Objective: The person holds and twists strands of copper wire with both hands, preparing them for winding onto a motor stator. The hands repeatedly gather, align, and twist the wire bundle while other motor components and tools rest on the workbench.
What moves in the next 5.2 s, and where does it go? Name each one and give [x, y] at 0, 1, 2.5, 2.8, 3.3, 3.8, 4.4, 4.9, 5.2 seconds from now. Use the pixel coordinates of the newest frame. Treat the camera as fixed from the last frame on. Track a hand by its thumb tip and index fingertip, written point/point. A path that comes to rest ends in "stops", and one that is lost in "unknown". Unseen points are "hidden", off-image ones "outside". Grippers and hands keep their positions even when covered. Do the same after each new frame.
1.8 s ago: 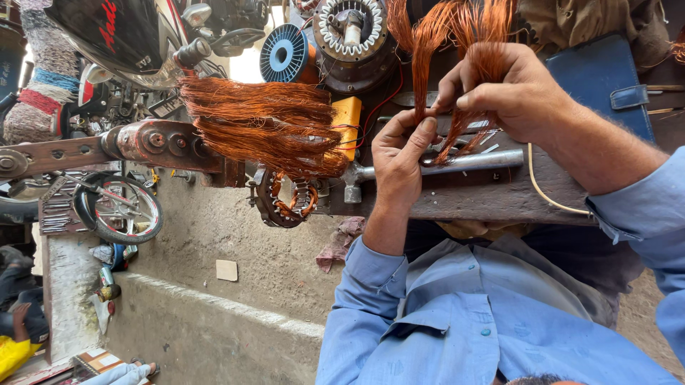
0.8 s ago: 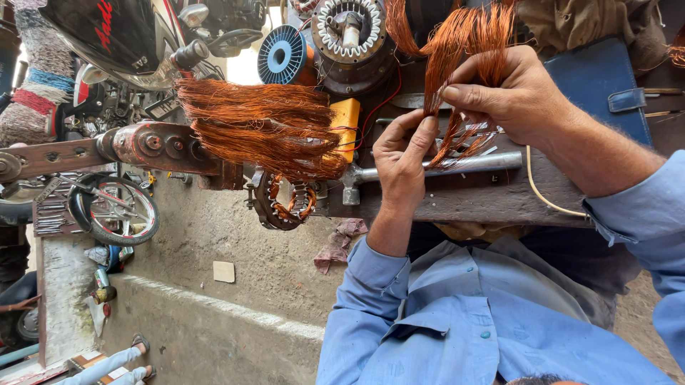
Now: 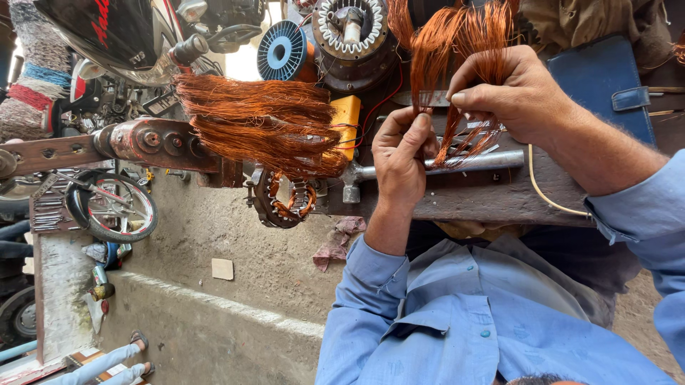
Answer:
right hand: [457, 94]/[453, 94] [452, 109]/[447, 102] [453, 93]/[451, 90] [452, 99]/[443, 90] [463, 96]/[454, 81] [472, 80]/[465, 75] [469, 60]/[466, 60] [467, 58]/[448, 60] [475, 55]/[473, 61]

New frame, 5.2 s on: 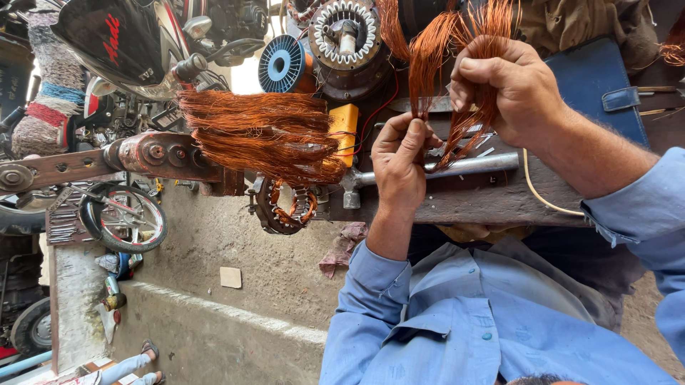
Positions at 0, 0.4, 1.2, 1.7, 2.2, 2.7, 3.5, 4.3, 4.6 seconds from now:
copper wire coil bundle: [460, 43] [459, 48] [453, 49] stops
left hand: [414, 126]/[419, 118] [434, 134]/[430, 114] [424, 125]/[428, 116] [418, 123]/[426, 118] [418, 127]/[425, 122] [413, 128]/[420, 123] [414, 127]/[420, 122] [421, 131]/[426, 124] [421, 131]/[426, 125]
right hand: [470, 60]/[468, 66] [465, 67]/[457, 72] [445, 102]/[439, 93] [448, 101]/[443, 98] [449, 99]/[442, 96] [450, 100]/[446, 98] [445, 105]/[441, 104] [445, 102]/[435, 95] [448, 97]/[442, 93]

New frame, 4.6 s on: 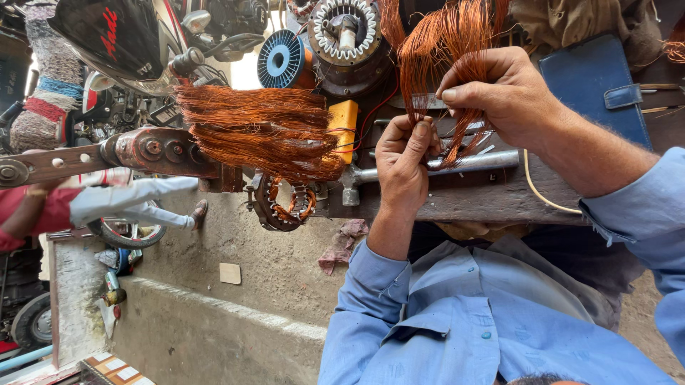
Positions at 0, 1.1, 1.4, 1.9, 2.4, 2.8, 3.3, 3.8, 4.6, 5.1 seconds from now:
copper wire coil bundle: [449, 47] [453, 48] [452, 46] [452, 49] [451, 49] [449, 50] [447, 50] [449, 50] [456, 47] [468, 40]
left hand: [420, 127]/[426, 121] [424, 126]/[429, 120] [419, 124]/[424, 118] [424, 128]/[429, 121] [420, 127]/[425, 122] [417, 128]/[423, 122] [418, 127]/[423, 120] [419, 127]/[426, 119] [422, 124]/[427, 115] [437, 108]/[439, 103]
right hand: [448, 93]/[442, 89] [444, 106]/[435, 95] [441, 106]/[436, 99] [443, 109]/[435, 101] [443, 110]/[436, 103] [442, 112]/[436, 106] [441, 112]/[433, 105] [442, 109]/[436, 105] [462, 94]/[455, 94] [472, 89]/[467, 87]

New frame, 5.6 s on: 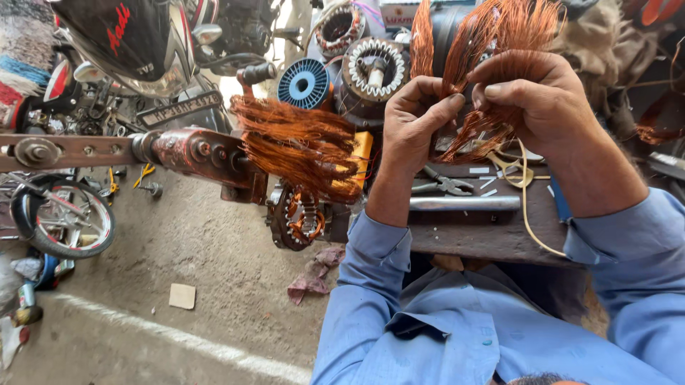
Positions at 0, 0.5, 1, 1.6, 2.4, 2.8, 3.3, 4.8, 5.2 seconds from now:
copper wire coil bundle: [487, 48] [518, 26] [527, 27] [524, 38] [522, 35] [523, 31] [523, 29] [522, 38] [521, 36]
left hand: [454, 102]/[450, 92] [477, 81]/[478, 72] [466, 79]/[470, 72] [467, 86]/[473, 78] [461, 77]/[463, 70] [460, 73]/[464, 66] [465, 77]/[467, 71] [480, 99]/[473, 55] [474, 87]/[466, 54]
right hand: [493, 91]/[481, 77] [505, 66]/[501, 60] [527, 79]/[512, 71] [510, 78]/[503, 75] [502, 81]/[497, 74] [504, 82]/[499, 67] [521, 65]/[513, 64] [506, 75]/[503, 70] [508, 72]/[503, 63]

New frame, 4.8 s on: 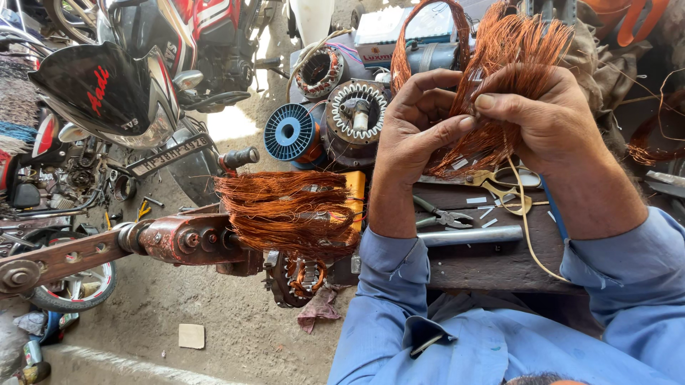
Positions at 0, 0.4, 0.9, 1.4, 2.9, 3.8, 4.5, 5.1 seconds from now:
left hand: [467, 124]/[455, 81] [460, 113]/[448, 80] [449, 108]/[436, 70] [452, 113]/[435, 64] [453, 114]/[439, 66] [447, 104]/[433, 64] [463, 121]/[438, 62] [462, 121]/[439, 63]

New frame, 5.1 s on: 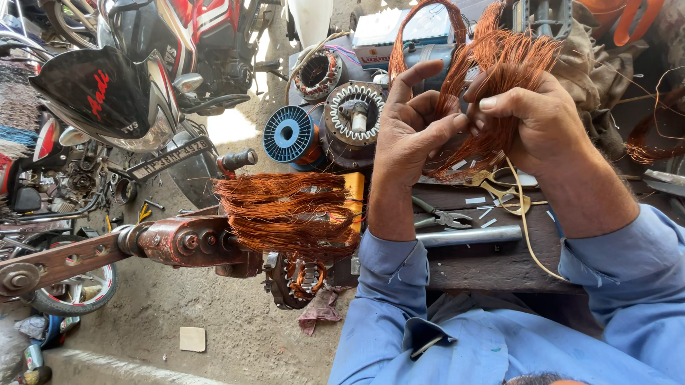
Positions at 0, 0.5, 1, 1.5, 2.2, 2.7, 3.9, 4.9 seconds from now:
left hand: [459, 121]/[437, 63] [466, 126]/[436, 61] [459, 125]/[427, 58] [457, 123]/[428, 59] [454, 121]/[427, 58] [460, 122]/[430, 58] [445, 106]/[419, 62] [441, 112]/[416, 60]
right hand: [493, 100]/[478, 87] [481, 104]/[478, 92] [476, 108]/[474, 99] [478, 110]/[476, 99] [481, 111]/[474, 98] [484, 103]/[479, 90] [484, 93]/[483, 87] [490, 91]/[481, 87]

